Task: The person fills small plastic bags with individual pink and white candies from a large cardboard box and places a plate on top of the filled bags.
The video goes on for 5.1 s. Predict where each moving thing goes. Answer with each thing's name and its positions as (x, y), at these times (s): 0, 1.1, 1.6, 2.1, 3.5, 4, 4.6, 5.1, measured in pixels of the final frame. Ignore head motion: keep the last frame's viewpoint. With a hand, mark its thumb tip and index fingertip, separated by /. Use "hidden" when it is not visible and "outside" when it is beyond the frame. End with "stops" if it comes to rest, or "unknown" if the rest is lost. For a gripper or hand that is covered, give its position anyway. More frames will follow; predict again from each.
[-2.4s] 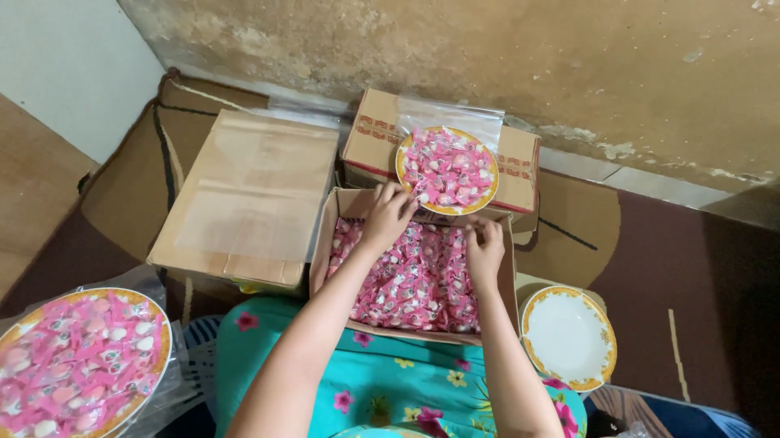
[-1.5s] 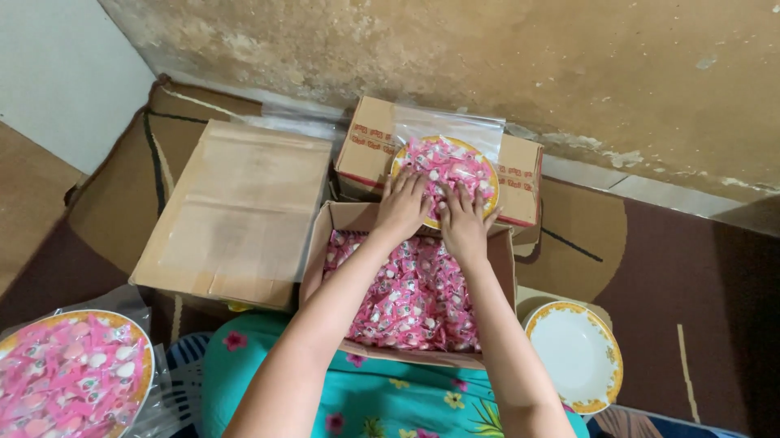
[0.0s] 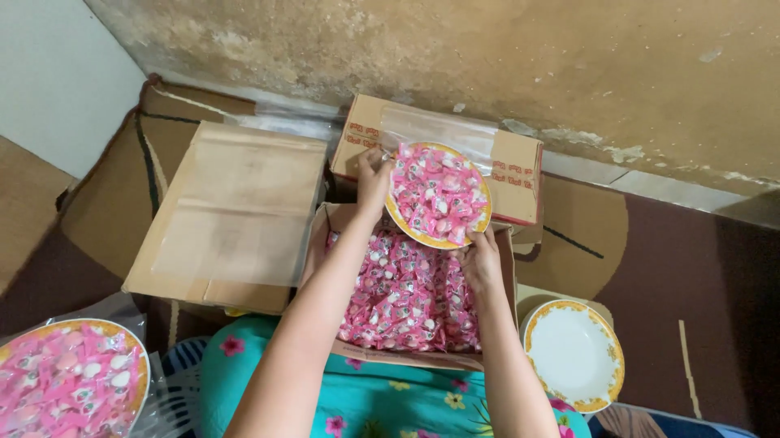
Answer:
left hand: (395, 162)/(377, 150) (431, 221)/(429, 194) (418, 204)/(419, 175) (435, 227)/(437, 203) (452, 236)/(451, 218) (372, 318)/(376, 291) (355, 298)/(365, 286) (361, 301)/(367, 285)
right hand: (470, 230)/(477, 218) (474, 210)/(485, 206) (445, 236)/(465, 226) (454, 225)/(455, 224) (459, 236)/(479, 218) (422, 340)/(423, 321) (433, 317)/(435, 302) (446, 251)/(455, 238)

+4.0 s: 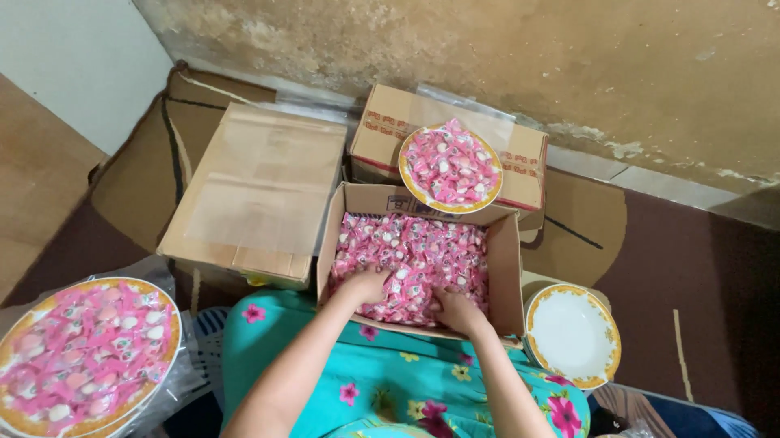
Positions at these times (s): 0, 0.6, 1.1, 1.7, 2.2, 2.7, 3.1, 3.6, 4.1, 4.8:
left hand: (386, 293)/(390, 269) (372, 271)/(381, 261) (377, 276)/(383, 262) (440, 169)/(443, 155) (386, 289)/(386, 277) (376, 286)/(379, 279) (371, 275)/(382, 258) (371, 270)/(385, 254) (433, 190)/(450, 176) (383, 287)/(390, 272)
right hand: (434, 314)/(434, 297) (445, 289)/(447, 277) (460, 223)/(468, 213) (473, 239)/(479, 229) (438, 309)/(440, 288) (453, 295)/(455, 289) (470, 279)/(474, 272) (464, 201)/(461, 188) (470, 249)/(470, 233) (447, 310)/(445, 295)

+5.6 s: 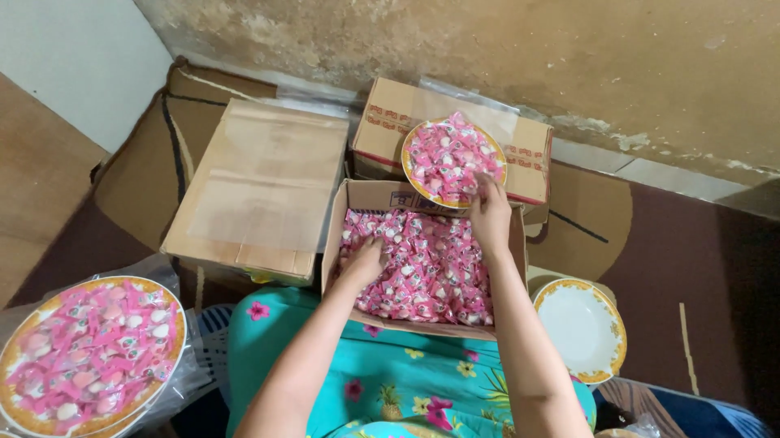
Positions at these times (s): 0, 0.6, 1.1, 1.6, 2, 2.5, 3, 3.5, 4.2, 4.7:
clear plastic bag: (464, 120) (464, 120) (464, 120) (464, 120) (464, 120) (459, 129) (453, 140) (447, 140) (462, 156) (457, 145)
left hand: (387, 261)/(382, 253) (455, 181)/(454, 156) (419, 173)/(420, 169) (414, 172)/(435, 153) (411, 161)/(412, 155) (410, 168)/(408, 169) (404, 190)/(399, 184) (408, 192)/(406, 187) (413, 223)/(414, 217) (409, 181)/(404, 169)
right hand: (474, 197)/(473, 174) (481, 201)/(499, 199) (451, 205)/(473, 181) (428, 191)/(431, 172) (442, 189)/(447, 171) (478, 198)/(485, 196) (465, 207)/(474, 208) (483, 201)/(484, 201) (458, 202)/(488, 195) (470, 190)/(492, 182)

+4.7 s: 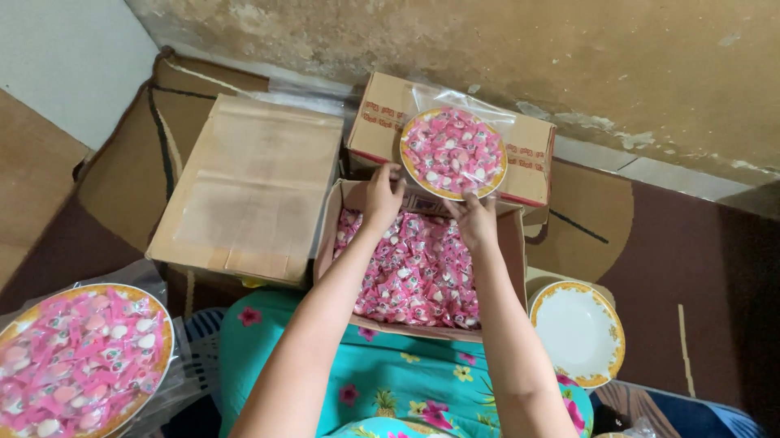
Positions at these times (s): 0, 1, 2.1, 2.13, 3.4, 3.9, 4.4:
clear plastic bag: (456, 144) (462, 157) (458, 179) (458, 180) (462, 196) (455, 195) (450, 188)
left hand: (405, 182)/(400, 169) (404, 200)/(407, 196) (404, 222)/(398, 231) (407, 225)/(401, 233) (395, 253)/(389, 261) (389, 256)/(379, 263) (385, 189)/(378, 180)
right hand: (469, 191)/(492, 182) (470, 197)/(505, 184) (472, 193)/(485, 194) (472, 193)/(486, 194) (465, 188)/(473, 186) (457, 185)/(475, 183) (448, 294)/(439, 283)

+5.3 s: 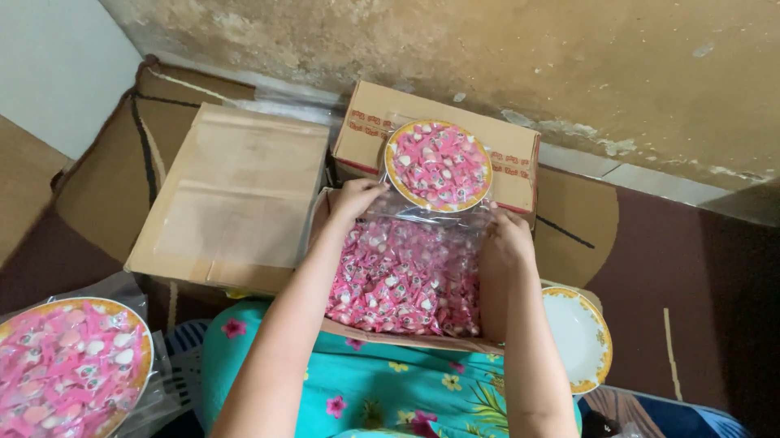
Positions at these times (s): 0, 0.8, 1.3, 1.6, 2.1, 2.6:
yellow-rimmed plate of pink candies: (439, 165) (438, 168) (436, 170) (441, 172) (432, 115) (429, 156)
clear plastic bag: (435, 191) (435, 193) (435, 179) (440, 177) (431, 121) (429, 160)
left hand: (387, 186)/(383, 186) (374, 203)/(379, 202) (385, 184)/(383, 190) (391, 170)/(385, 173) (375, 126)/(367, 134) (378, 183)/(371, 179)
right hand: (490, 205)/(488, 207) (484, 223)/(486, 226) (482, 208)/(484, 212) (501, 194)/(502, 212) (484, 152)/(489, 163) (480, 207)/(484, 202)

